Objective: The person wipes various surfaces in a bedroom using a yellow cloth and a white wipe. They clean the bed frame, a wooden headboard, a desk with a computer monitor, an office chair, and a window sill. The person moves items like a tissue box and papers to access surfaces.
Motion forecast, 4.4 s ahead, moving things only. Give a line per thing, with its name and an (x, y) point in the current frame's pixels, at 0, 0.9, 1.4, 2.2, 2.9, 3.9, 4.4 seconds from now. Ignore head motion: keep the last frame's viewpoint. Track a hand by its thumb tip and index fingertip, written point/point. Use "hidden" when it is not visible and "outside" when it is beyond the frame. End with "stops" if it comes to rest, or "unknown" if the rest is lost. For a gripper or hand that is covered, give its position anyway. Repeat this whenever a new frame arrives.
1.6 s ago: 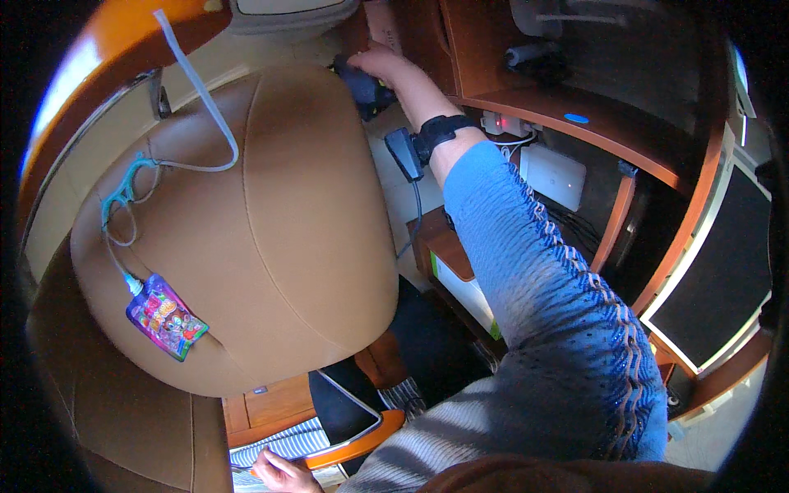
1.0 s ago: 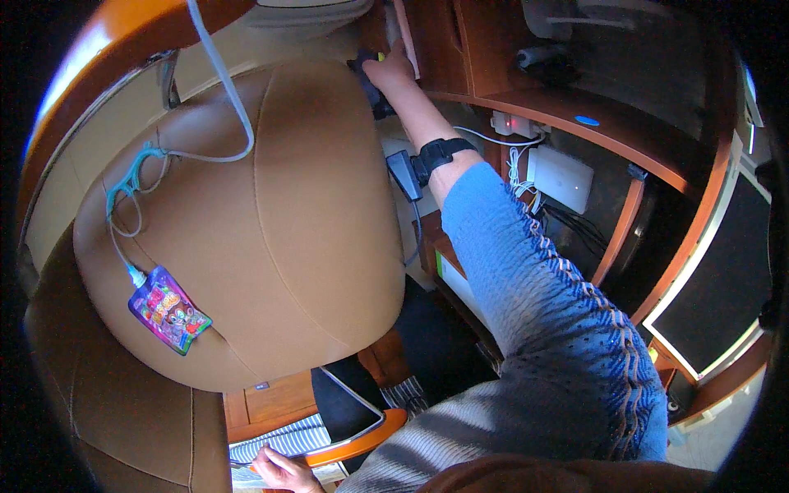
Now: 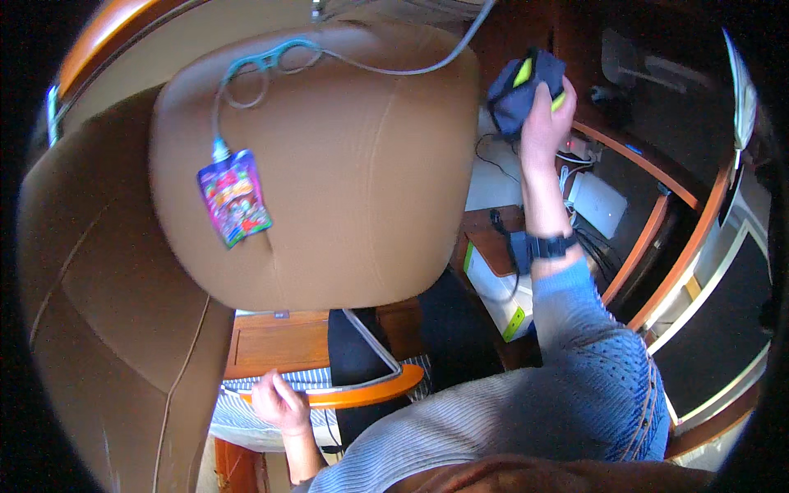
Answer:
gray and yellow cloth: (523, 91) (271, 88) (305, 291) (320, 123) (271, 310) (277, 391) (135, 474)
colorful drink pouch with glasses-shaped straw: (234, 198) (264, 174) (175, 340) (212, 294) (232, 264) stops
left hand: (276, 375)/(276, 372) (235, 164)/(238, 166) (164, 353)/(162, 347) (195, 314)/(179, 295) unknown
right hand: (524, 86)/(541, 72) (263, 86)/(245, 46) (309, 302)/(283, 305) (331, 124)/(309, 99) (270, 294)/(265, 291) (298, 391)/(282, 389) (166, 472)/(139, 481)

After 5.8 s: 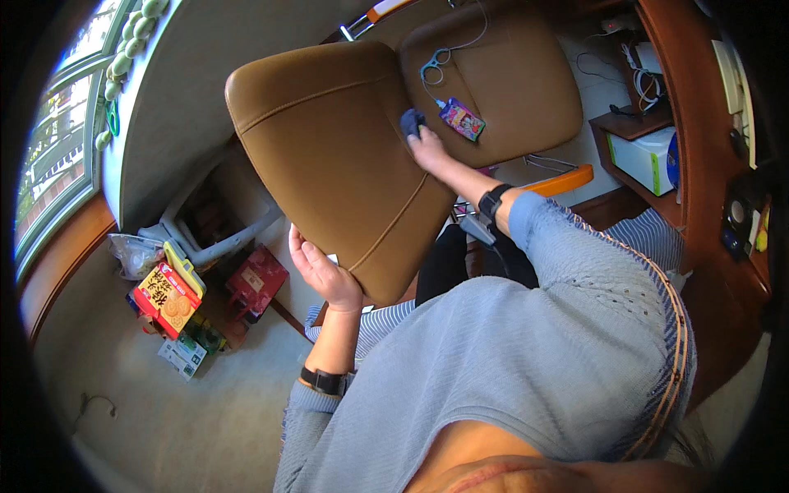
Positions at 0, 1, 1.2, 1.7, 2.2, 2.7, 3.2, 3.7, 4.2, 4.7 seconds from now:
gray and yellow cloth: (412, 123) (409, 277) (341, 402) (129, 271) (91, 204) (118, 154) (112, 192) (119, 202) (102, 145) (115, 70)
small white wipe: (332, 259) (273, 275) hidden hidden hidden hidden hidden hidden hidden hidden
left hand: (304, 245)/(298, 223) (260, 266)/(267, 254) (239, 278)/(244, 270) (188, 284)/(196, 276) (165, 259)/(173, 251) (160, 257)/(166, 250) (169, 270)/(175, 263) (160, 259)/(165, 252) (149, 243)/(155, 237) (157, 248)/(164, 243)
right hand: (403, 132)/(409, 124) (411, 276)/(406, 259) (347, 432)/(308, 375) (110, 277)/(106, 248) (88, 209)/(86, 195) (121, 161)/(115, 148) (112, 193)/(111, 189) (122, 201)/(119, 205) (105, 142)/(106, 141) (112, 67)/(114, 65)

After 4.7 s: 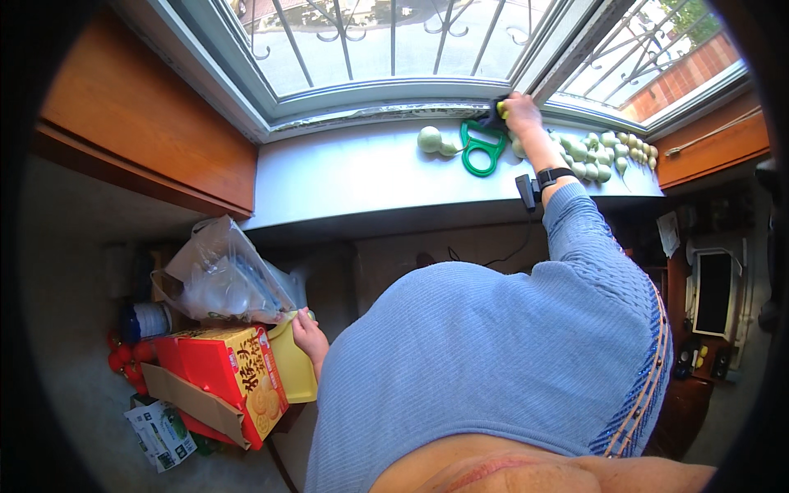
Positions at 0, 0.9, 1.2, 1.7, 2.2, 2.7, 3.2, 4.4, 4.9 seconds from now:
gray and yellow cloth: (497, 112) (317, 115) (269, 136) (341, 188) (507, 195) (540, 179) (532, 180) stops
green plastic carrying handle: (482, 147) (482, 147) (482, 147) (482, 147) (482, 147) (482, 147) (482, 147) (483, 149) (341, 168)
small pale green gourd with stem: (435, 142) (435, 142) (435, 142) (435, 142) (435, 142) (435, 142) (433, 137) (294, 156) (294, 156)
left hand: (300, 310)/(306, 308) (304, 335)/(308, 331) (314, 359)/(317, 355) (301, 335)/(306, 333) (321, 251)/(320, 251) (420, 182)/(398, 161) (426, 153)/(432, 143) (469, 161)/(472, 148) (331, 181)/(330, 169)
right hand: (507, 111)/(501, 108) (325, 128)/(324, 123) (276, 154)/(274, 151) (351, 211)/(339, 206) (511, 216)/(502, 206) (551, 199)/(548, 177) (541, 196)/(535, 180) stops

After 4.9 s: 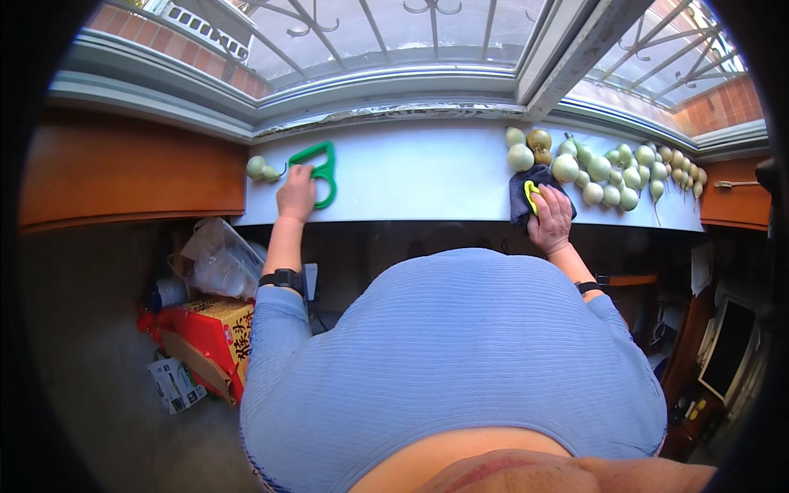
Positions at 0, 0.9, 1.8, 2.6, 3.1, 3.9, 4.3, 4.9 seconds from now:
green plastic carrying handle: (316, 174) (285, 179) stops
pale green gourd: (519, 152) (516, 146) (306, 156) (297, 161) stops
yellow-brown gourd: (539, 145) (539, 145) (333, 135) (314, 144) stops
large pale green gourd: (565, 164) (565, 164) (565, 164) (565, 164) (561, 154) (328, 169) (340, 178) (340, 178)
pale green gourd with thin stem: (590, 191) (590, 191) (590, 191) (590, 191) (590, 191) (575, 182) (555, 165) (557, 164)
left hand: (315, 180)/(314, 168) (513, 166)/(521, 132) (314, 173)/(302, 149) (524, 176)/(519, 136) (559, 172)/(560, 139) (360, 176)/(342, 153) (522, 180)/(521, 148) (552, 181)/(559, 140)
right hand: (536, 212)/(535, 192) (544, 175)/(562, 151) (334, 157)/(340, 132) (611, 193)/(638, 189) (589, 179)/(626, 176) (556, 178)/(603, 157) (554, 168)/(582, 147) (575, 140)/(595, 123)

